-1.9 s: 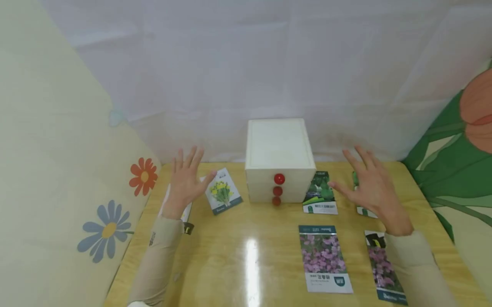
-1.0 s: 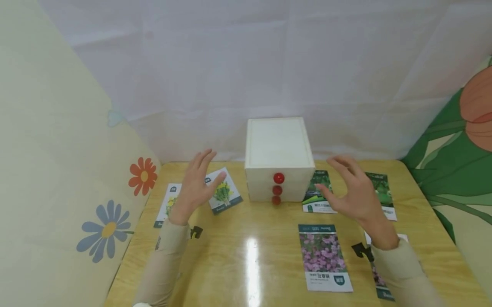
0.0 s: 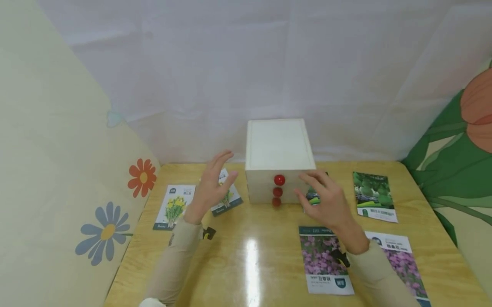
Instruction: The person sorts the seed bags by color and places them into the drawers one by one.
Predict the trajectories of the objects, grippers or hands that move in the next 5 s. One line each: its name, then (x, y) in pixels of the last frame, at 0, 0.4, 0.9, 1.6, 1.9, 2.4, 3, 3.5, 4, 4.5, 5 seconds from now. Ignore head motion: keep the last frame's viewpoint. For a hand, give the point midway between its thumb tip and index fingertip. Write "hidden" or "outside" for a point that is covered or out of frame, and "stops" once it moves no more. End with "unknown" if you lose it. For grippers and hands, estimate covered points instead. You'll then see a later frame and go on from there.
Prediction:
left hand: (237, 162) (243, 159) (247, 157) (251, 158) stops
right hand: (299, 184) (290, 186) (281, 186) (277, 186) (276, 186) (277, 184) (277, 184) (277, 184) (277, 185) stops

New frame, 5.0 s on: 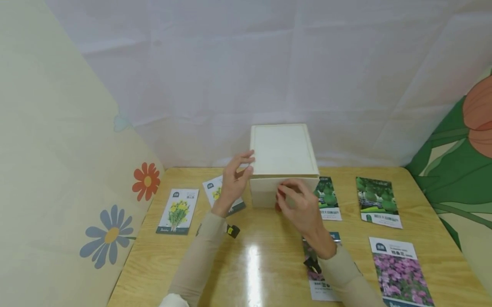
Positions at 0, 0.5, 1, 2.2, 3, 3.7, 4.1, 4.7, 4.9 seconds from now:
white drawer with red knob: (278, 182) (279, 185) (281, 187) (284, 192) (284, 196) (285, 200) (286, 202) stops
right hand: (281, 193) (280, 198) (281, 203) (282, 213) (282, 219) (282, 230) (283, 234) (284, 240) (284, 242)

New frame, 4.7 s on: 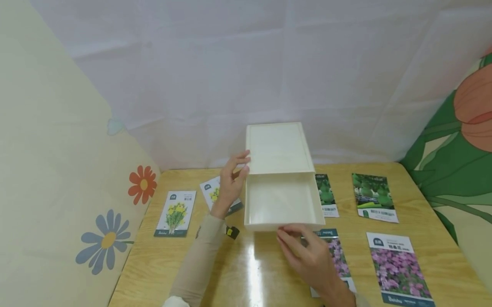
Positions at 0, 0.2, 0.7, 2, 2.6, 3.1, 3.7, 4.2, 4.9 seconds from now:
purple flower seed packet: (337, 254) (337, 254) (337, 254) (337, 254) (337, 254) (337, 254) (337, 254) (337, 254) (325, 265)
left hand: (251, 164) (251, 164) (250, 164) (240, 210) (260, 243) (279, 258) (299, 279) (310, 291) (311, 289)
right hand: (281, 239) (281, 241) (282, 243) (337, 238) (343, 230) (342, 225) (334, 234) (331, 241) (331, 240)

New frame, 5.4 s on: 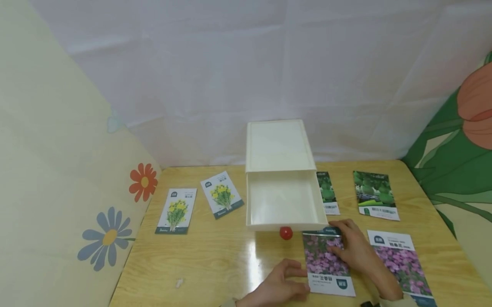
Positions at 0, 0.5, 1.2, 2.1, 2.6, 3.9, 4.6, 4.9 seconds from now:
purple flower seed packet: (327, 260) (328, 260) (330, 261) (338, 267) (348, 270) (354, 264) (345, 243) (342, 236)
left hand: (309, 282) (309, 280) (310, 280) (317, 288) (324, 291) (315, 271) (322, 259) (314, 246)
right hand: (333, 238) (334, 238) (336, 234) (349, 230) (356, 231) (376, 228) (379, 216) (381, 213)

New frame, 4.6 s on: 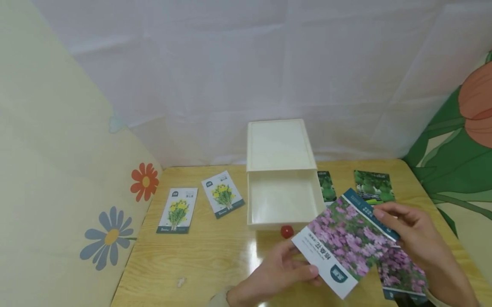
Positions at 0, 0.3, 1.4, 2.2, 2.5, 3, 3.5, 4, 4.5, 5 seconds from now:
purple flower seed packet: (346, 242) (343, 235) (318, 213) (301, 203) (296, 200) (292, 196) (289, 194) (287, 192) stops
left hand: (323, 258) (315, 245) (278, 223) (264, 209) (260, 205) (257, 200) (256, 197) (255, 193) stops
right hand: (380, 215) (382, 212) (363, 211) (344, 206) (339, 204) (333, 201) (327, 199) (326, 198) (325, 198) (321, 193)

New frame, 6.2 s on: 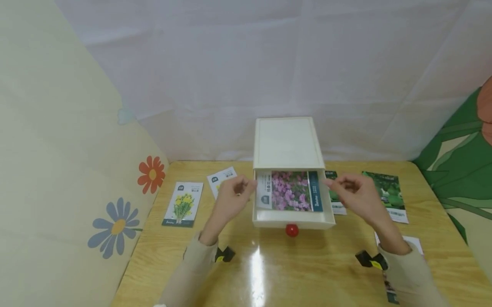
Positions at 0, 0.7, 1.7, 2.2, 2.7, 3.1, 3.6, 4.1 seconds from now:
purple flower seed packet: (414, 246) (414, 246) (414, 246) (414, 246) (414, 246) (414, 246) (391, 263) (392, 267)
left hand: (258, 188) (281, 217) (332, 270) (345, 279) (362, 287) (365, 285) (366, 290) (377, 292)
right hand: (333, 189) (364, 190) (385, 202) (392, 208) (398, 218) (400, 228) (406, 239) (409, 244)

